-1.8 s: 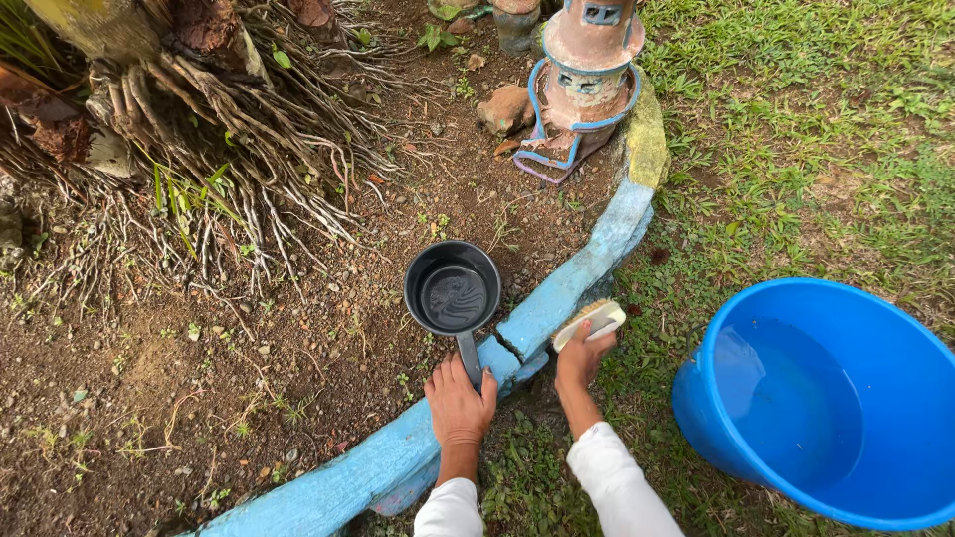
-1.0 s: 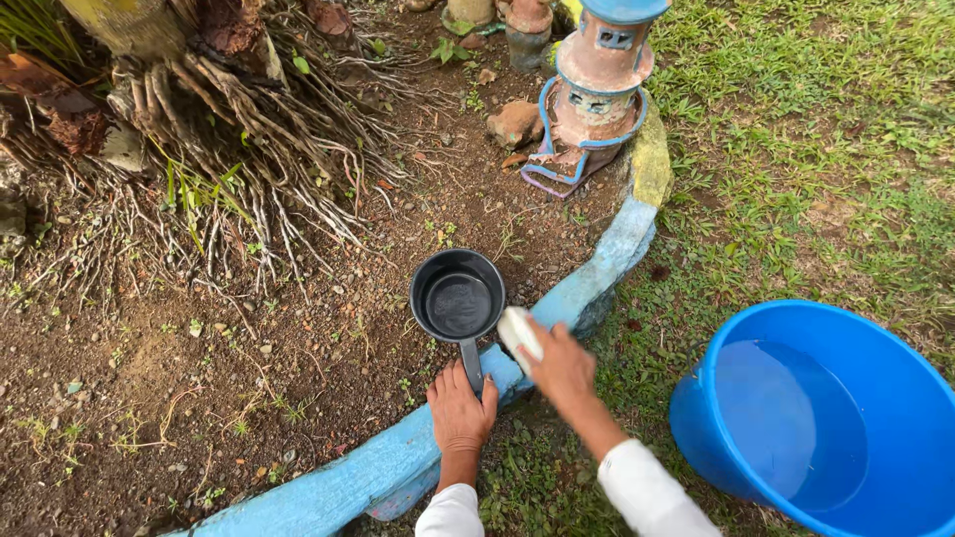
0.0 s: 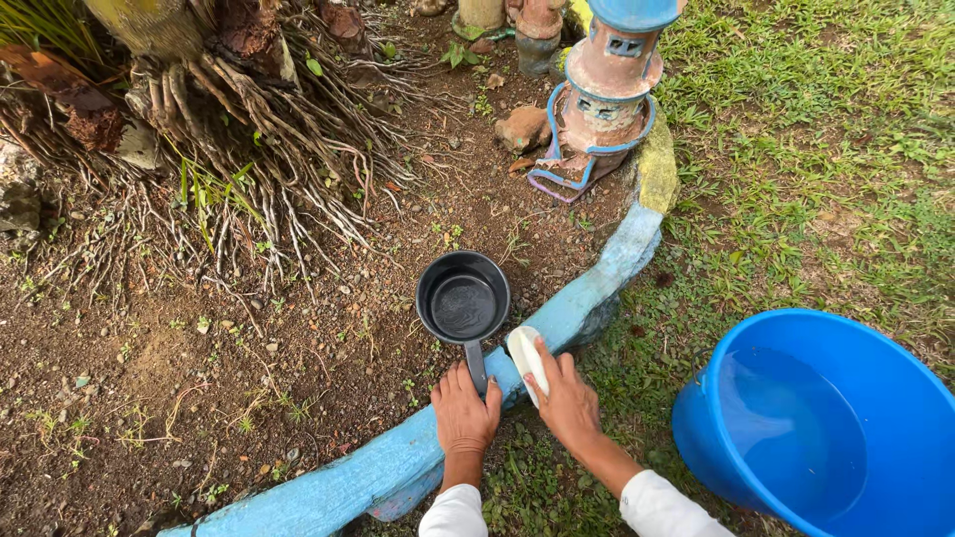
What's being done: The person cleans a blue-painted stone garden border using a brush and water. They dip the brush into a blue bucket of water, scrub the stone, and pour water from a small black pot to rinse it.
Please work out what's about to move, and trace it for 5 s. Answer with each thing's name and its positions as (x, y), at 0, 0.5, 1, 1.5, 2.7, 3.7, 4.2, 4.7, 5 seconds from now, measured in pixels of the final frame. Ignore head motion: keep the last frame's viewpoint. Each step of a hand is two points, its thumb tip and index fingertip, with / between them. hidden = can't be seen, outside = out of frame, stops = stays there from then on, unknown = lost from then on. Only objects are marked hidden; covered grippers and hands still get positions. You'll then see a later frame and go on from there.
white scrub brush: (527, 359) (526, 350) (528, 330) (534, 324) (519, 337) (533, 321) (587, 332) (608, 313) (590, 328)
right hand: (532, 370)/(541, 333) (521, 370)/(546, 326) (515, 360)/(544, 314) (521, 350)/(551, 308) (517, 363)/(534, 313) (519, 346)/(548, 308) (569, 330)/(596, 331) (603, 296)/(617, 308) (583, 315)/(600, 319)

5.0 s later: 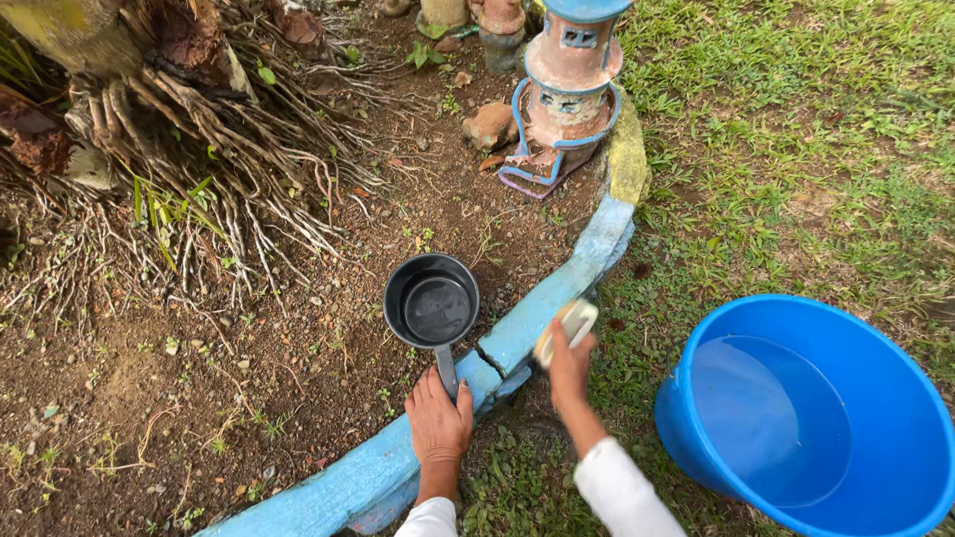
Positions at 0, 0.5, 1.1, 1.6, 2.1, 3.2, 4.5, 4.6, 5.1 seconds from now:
small black pot with handle: (431, 303) (443, 289) (769, 387) (751, 415) (769, 396) (450, 281) (438, 293) stops
white scrub brush: (567, 331) (587, 324) (875, 351) (849, 333) (851, 288) (512, 323) (477, 375) (525, 336) (522, 351)
left hand: (463, 385)/(432, 366) (464, 376)/(444, 353) (757, 448)/(725, 428) (776, 449)/(747, 438) (674, 455)/(674, 464) (421, 357)/(429, 338) (403, 409)/(389, 408) (406, 410)/(392, 398) (406, 409)/(394, 392)
right hand: (558, 319)/(578, 321) (581, 321)/(586, 321) (855, 342)/(892, 353) (838, 324)/(869, 333) (859, 278)/(835, 277) (505, 350)/(528, 311) (471, 401)/(493, 358) (511, 353)/(541, 321) (507, 367)/(539, 339)

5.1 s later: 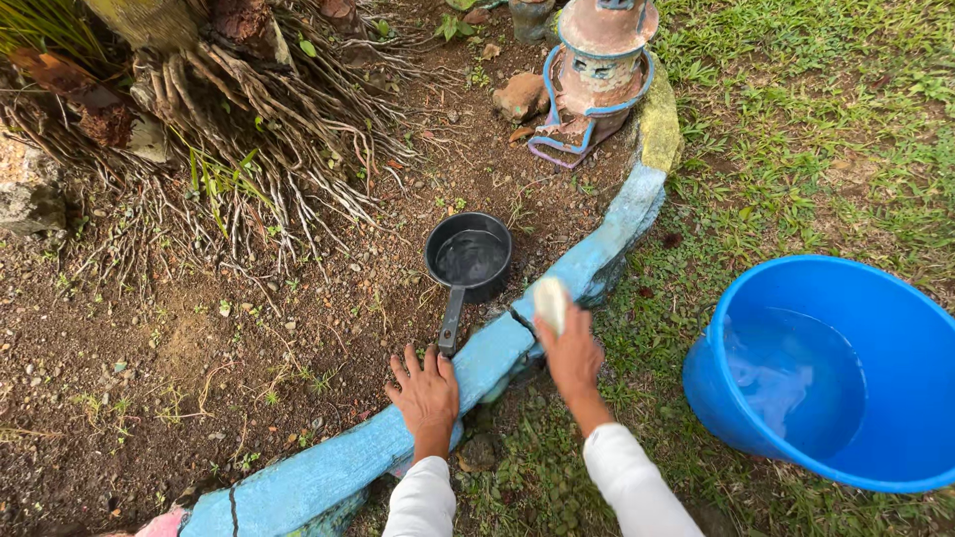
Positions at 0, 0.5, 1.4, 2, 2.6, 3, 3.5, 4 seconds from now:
white scrub brush: (551, 304) (560, 337) (544, 368) (575, 338) (562, 346) (574, 335) stops
right hand: (536, 319)/(567, 294) (567, 326)/(575, 339) (552, 357)/(550, 364) (583, 329)/(576, 340) (566, 344)/(573, 353) (575, 329)/(581, 340) stops

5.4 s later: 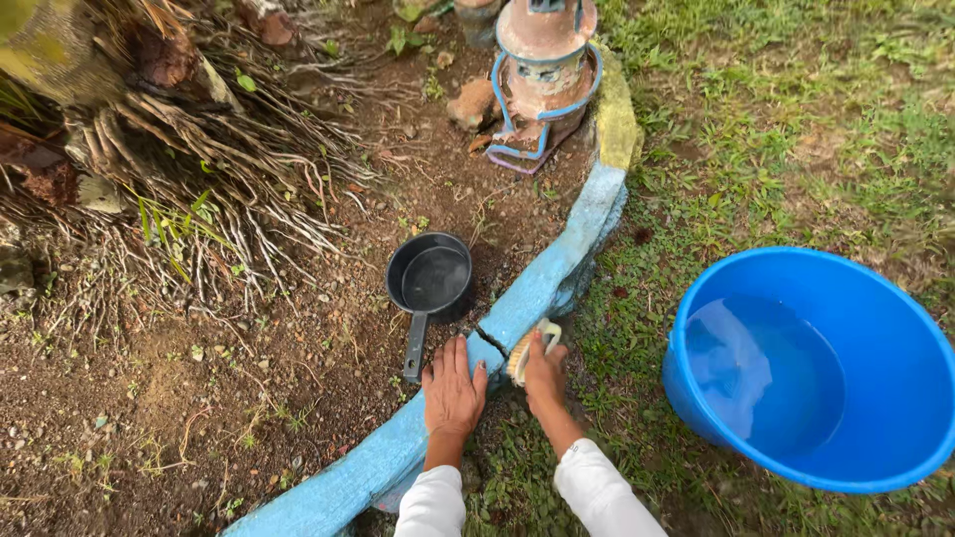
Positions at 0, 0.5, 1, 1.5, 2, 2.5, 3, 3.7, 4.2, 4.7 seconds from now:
white scrub brush: (533, 351) (532, 350) (534, 350) (536, 345) (533, 346) (531, 347) (528, 343) (547, 335) stops
right hand: (538, 332)/(546, 346) (538, 337)/(541, 348) (543, 340)/(544, 347) (552, 333)/(541, 338) (550, 335)/(535, 338) (551, 336)/(537, 340) (545, 336)/(529, 342) (569, 319)/(550, 327) (567, 323)/(556, 325) (566, 320)/(549, 327)

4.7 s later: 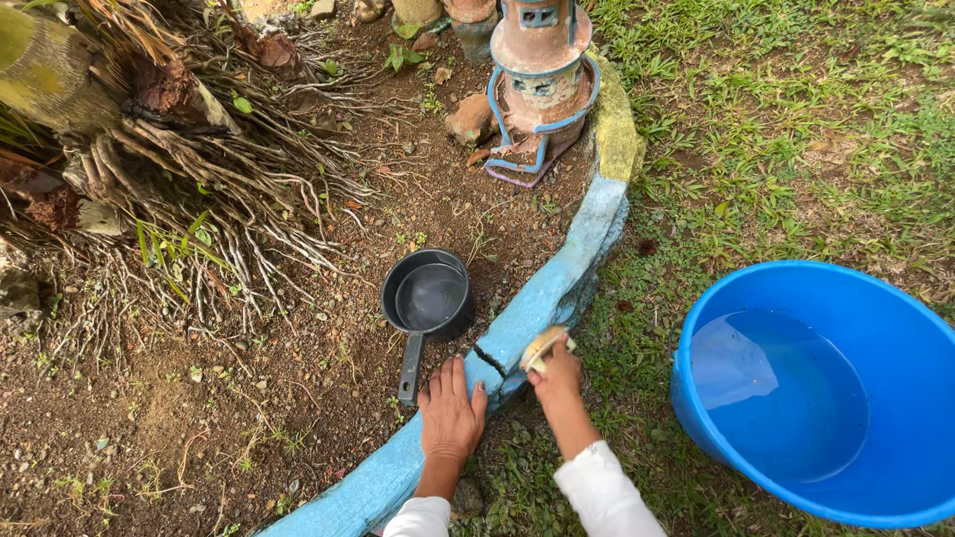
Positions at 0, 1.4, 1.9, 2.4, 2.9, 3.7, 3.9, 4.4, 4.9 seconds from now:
white scrub brush: (545, 348) (575, 305) (577, 298) (578, 300) (577, 303) (576, 311) (567, 324) (564, 335) (570, 323)
left hand: (479, 385)/(456, 357) (481, 384)/(457, 356) (480, 384)/(456, 356) (525, 341)/(520, 307) stops
right hand: (565, 335)/(548, 341) (577, 293)/(591, 299) (586, 282)/(595, 295) (585, 279)/(595, 291) (588, 283)/(596, 291) (582, 292)/(595, 298) (572, 303)/(582, 310) (572, 317)/(580, 324) (577, 311)/(586, 317)

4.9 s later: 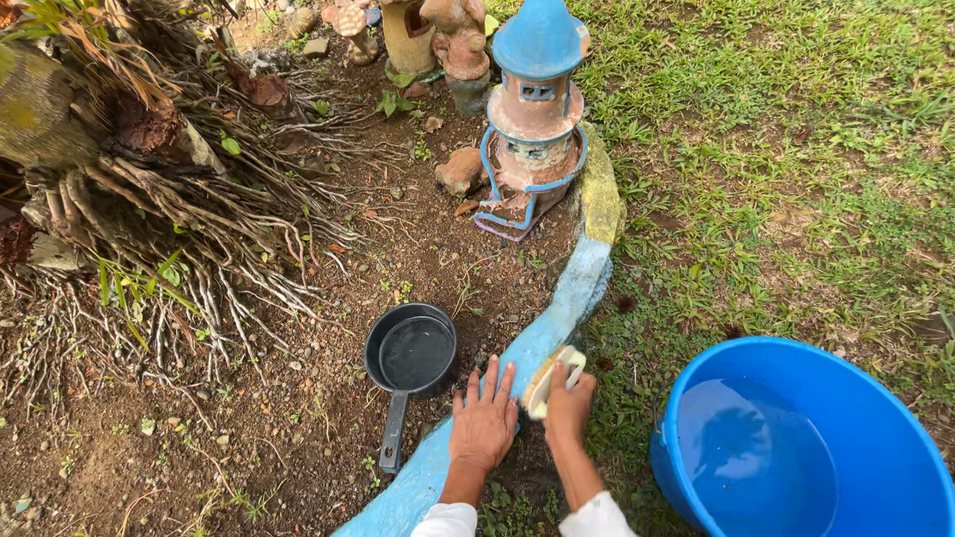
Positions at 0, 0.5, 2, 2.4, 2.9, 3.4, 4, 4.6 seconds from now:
white scrub brush: (552, 380) (573, 355) (561, 305) (523, 346) (521, 378) (520, 362) (517, 355) (525, 343)
left hand: (513, 402)/(509, 363) (511, 407)/(508, 367) (513, 406)/(497, 367) (513, 400)/(495, 364) (511, 400)/(491, 360) (506, 397)/(497, 362) (405, 327)/(413, 327) (523, 399)/(486, 361)
right hand: (559, 369)/(568, 374) (576, 335)/(588, 344) (555, 314)/(574, 304) (519, 361)/(535, 341) (516, 380)/(523, 347) (518, 377)/(529, 351) (509, 384)/(514, 335) (518, 371)/(533, 328)

